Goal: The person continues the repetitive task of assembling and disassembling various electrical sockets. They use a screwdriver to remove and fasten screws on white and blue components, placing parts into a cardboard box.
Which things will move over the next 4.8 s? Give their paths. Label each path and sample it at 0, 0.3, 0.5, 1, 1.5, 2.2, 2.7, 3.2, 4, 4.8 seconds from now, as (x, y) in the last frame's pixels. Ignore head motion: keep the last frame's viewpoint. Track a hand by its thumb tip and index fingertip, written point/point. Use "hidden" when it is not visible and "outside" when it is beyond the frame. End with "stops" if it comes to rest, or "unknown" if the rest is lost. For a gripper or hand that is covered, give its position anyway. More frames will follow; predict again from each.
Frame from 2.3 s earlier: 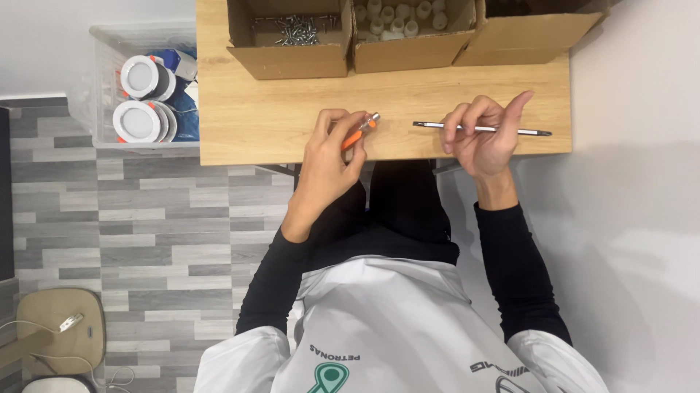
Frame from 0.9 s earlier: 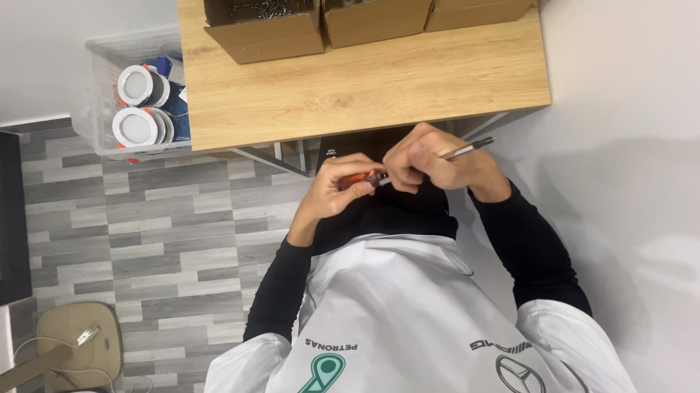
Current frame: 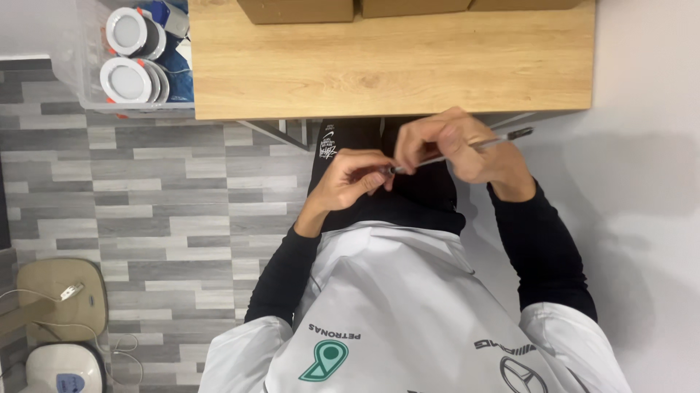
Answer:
orange screwdriver handle: (383, 171) (381, 174) (372, 173) (361, 175) (347, 90) (342, 73) (332, 70) stops
metal screwdriver shaft: (464, 151) (454, 149) (463, 147) (466, 152) (435, 85) (424, 69) (414, 75) stops
white and blue socket: (171, 17) (171, 17) (171, 17) (171, 17) (171, 17) (167, 16) (165, 15) (168, 24) (218, 110) (402, 93)
left hand: (385, 174)/(399, 172) (386, 179)/(398, 175) (394, 179)/(394, 158) (383, 178)/(381, 154) (368, 89)/(364, 76) outside (185, 10)/(152, 5) (180, 27)/(152, 12) (240, 133)/(191, 88) (417, 93)/(428, 70)
right hand: (443, 130)/(418, 173) (417, 121)/(395, 159) (432, 115)/(418, 160) (419, 120)/(424, 170) (448, 89)/(453, 82) (435, 60)/(436, 62) (424, 59)/(428, 56) (417, 71)/(425, 61) (429, 95)/(439, 69) (401, 120)/(412, 66)

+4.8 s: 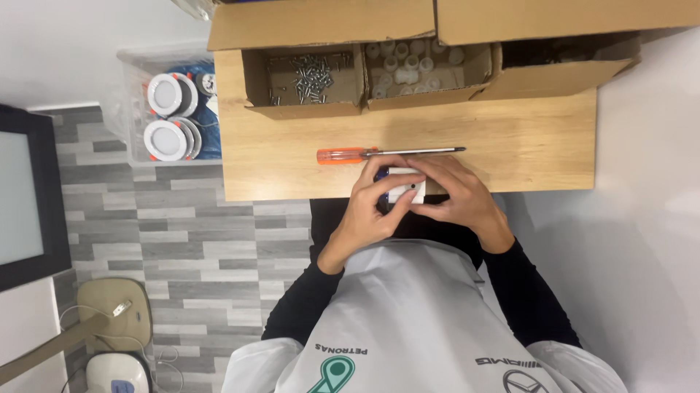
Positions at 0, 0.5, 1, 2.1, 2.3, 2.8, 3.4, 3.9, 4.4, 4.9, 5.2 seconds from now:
orange screwdriver handle: (346, 156) (346, 156) (346, 156) (346, 156) (346, 156) (346, 156) (346, 156) (346, 156) (368, 153) (301, 198) (336, 221)
metal screwdriver shaft: (421, 151) (421, 151) (421, 151) (421, 151) (421, 151) (421, 151) (421, 151) (421, 151) (422, 150) (351, 163) (355, 206)
white and blue socket: (401, 186) (415, 201) (409, 186) (409, 189) (412, 181) (409, 173) (406, 176) (399, 175) (400, 168) (397, 163) (397, 163)
white plastic cable gland: (412, 187) (412, 185) (412, 182) hidden hidden (419, 167) (404, 173) (385, 70) hidden hidden hidden
left hand: (414, 191)/(422, 174) (428, 209)/(424, 197) (428, 190)/(428, 173) (414, 189)/(420, 185) (430, 196)/(425, 172) (417, 184)/(421, 180) (413, 181)/(412, 184) (394, 91)/(391, 84) (371, 158)/(381, 146) (316, 189)/(323, 166) (352, 223)/(346, 200)
right hand: (403, 202)/(410, 161) (403, 200)/(412, 161) (401, 194)/(413, 162) (397, 197)/(411, 162) (398, 201)/(413, 166) (398, 193)/(411, 160) (398, 191)/(412, 158) (394, 193)/(408, 156) (396, 189)/(410, 150) (452, 178)/(451, 191) (445, 198)/(450, 213)

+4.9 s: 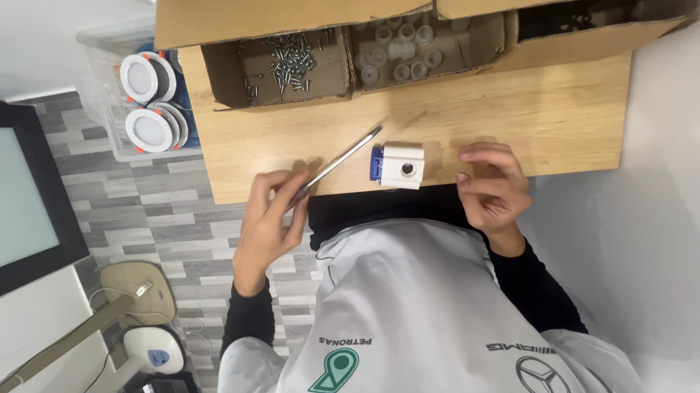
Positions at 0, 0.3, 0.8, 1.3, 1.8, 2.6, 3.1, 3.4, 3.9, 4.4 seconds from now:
orange screwdriver handle: (293, 201) (331, 228) (480, 212) (586, 186) (584, 182) (569, 173) (558, 181) (560, 177) (554, 179) (555, 172)
metal screwdriver shaft: (345, 157) (352, 208) (468, 183) (491, 150) (480, 164) (469, 164) (465, 168) stops
white and blue socket: (398, 165) (398, 165) (398, 165) (382, 164) (381, 146) (389, 142) stops
left hand: (308, 193)/(312, 170) (349, 235)/(339, 211) (480, 226)/(474, 201) (377, 194)/(407, 165) (401, 172)/(381, 130) (411, 161)/(388, 125) stops
right hand: (458, 171)/(457, 187) (451, 194)/(455, 212) (481, 229)/(491, 199) (596, 197)/(600, 180) (606, 186)/(603, 176) (584, 174)/(582, 167) (572, 165)/(553, 183) (555, 180)/(556, 169) (561, 162)/(547, 160) (564, 172)/(555, 155)

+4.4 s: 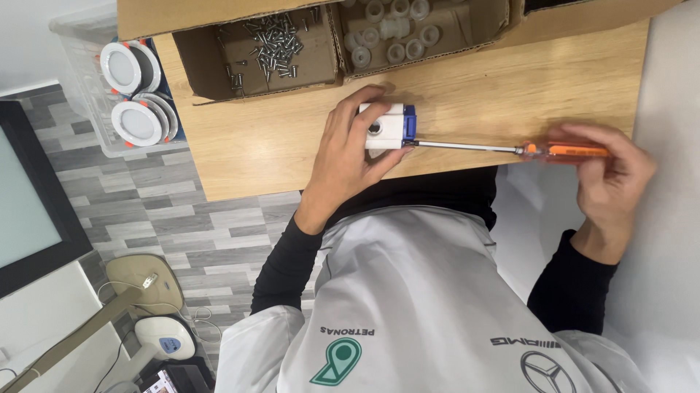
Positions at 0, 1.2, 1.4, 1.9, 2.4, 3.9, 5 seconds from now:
orange screwdriver handle: (565, 152) (572, 163) (577, 163) (577, 163) (574, 164) (593, 170) (606, 154)
metal screwdriver shaft: (465, 146) (468, 149) (469, 149) (469, 149) (468, 151) (477, 153) (488, 125)
left hand: (411, 146)/(386, 105) (411, 146)/(386, 106) (411, 147)/(386, 106) (412, 146)/(387, 106) (412, 147)/(387, 106) (416, 150)/(400, 123) (312, 75)/(310, 61)
right hand: (575, 151)/(565, 132) (585, 144)/(567, 147) (567, 164)/(577, 151) (575, 155)/(579, 145) (578, 151)/(570, 150) (582, 176)/(599, 166) (603, 164)/(622, 158)

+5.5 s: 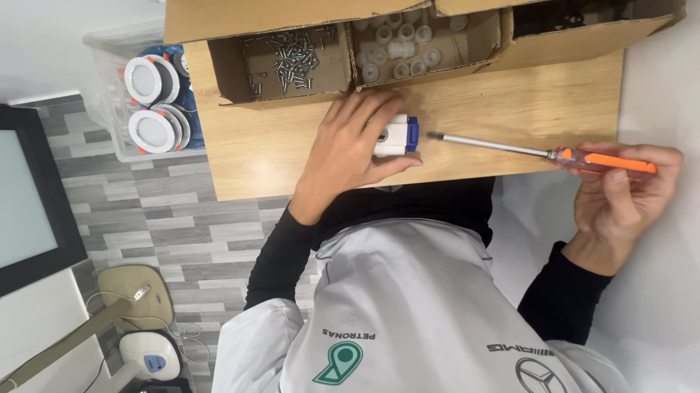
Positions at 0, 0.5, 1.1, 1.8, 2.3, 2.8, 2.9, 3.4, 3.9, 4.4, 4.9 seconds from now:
orange screwdriver handle: (605, 163) (598, 159) (577, 158) (566, 162) (565, 166) (564, 167) (565, 167) (564, 166) (562, 165) (565, 165) (571, 170)
metal screwdriver shaft: (489, 144) (480, 148) (470, 152) stops
left hand: (423, 162)/(403, 105) (417, 151)/(406, 127) (420, 155)/(412, 127) stops
right hand: (615, 169)/(628, 157) (608, 160)/(620, 152) (586, 157)/(597, 149) (559, 172)/(579, 160) (561, 168)/(574, 156) (569, 152)/(572, 144) (564, 159)/(576, 148) (571, 151)/(566, 148) (569, 148)/(558, 152) (572, 169)/(563, 151) (563, 175)/(578, 163)

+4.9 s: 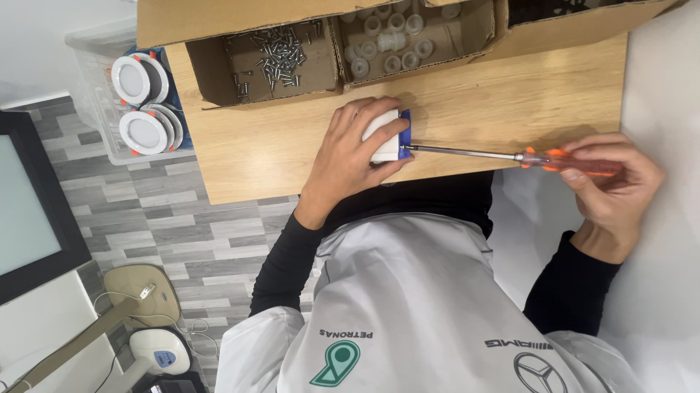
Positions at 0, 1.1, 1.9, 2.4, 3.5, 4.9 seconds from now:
orange screwdriver handle: (571, 163) (564, 161) (567, 160) (575, 163) (594, 142) (580, 145)
metal screwdriver shaft: (464, 152) (463, 152) (464, 150) (469, 149) (476, 132) (467, 144)
left hand: (415, 154)/(404, 124) (406, 154)/(404, 125) (401, 147)/(403, 125) (406, 143)/(407, 138) (413, 152)/(390, 107) (405, 145)/(409, 130)
right hand: (562, 167)/(577, 155) (572, 145)/(562, 145) (560, 162)/(563, 150) (577, 167)/(576, 152) (623, 142)/(614, 135) (610, 144)/(596, 137)

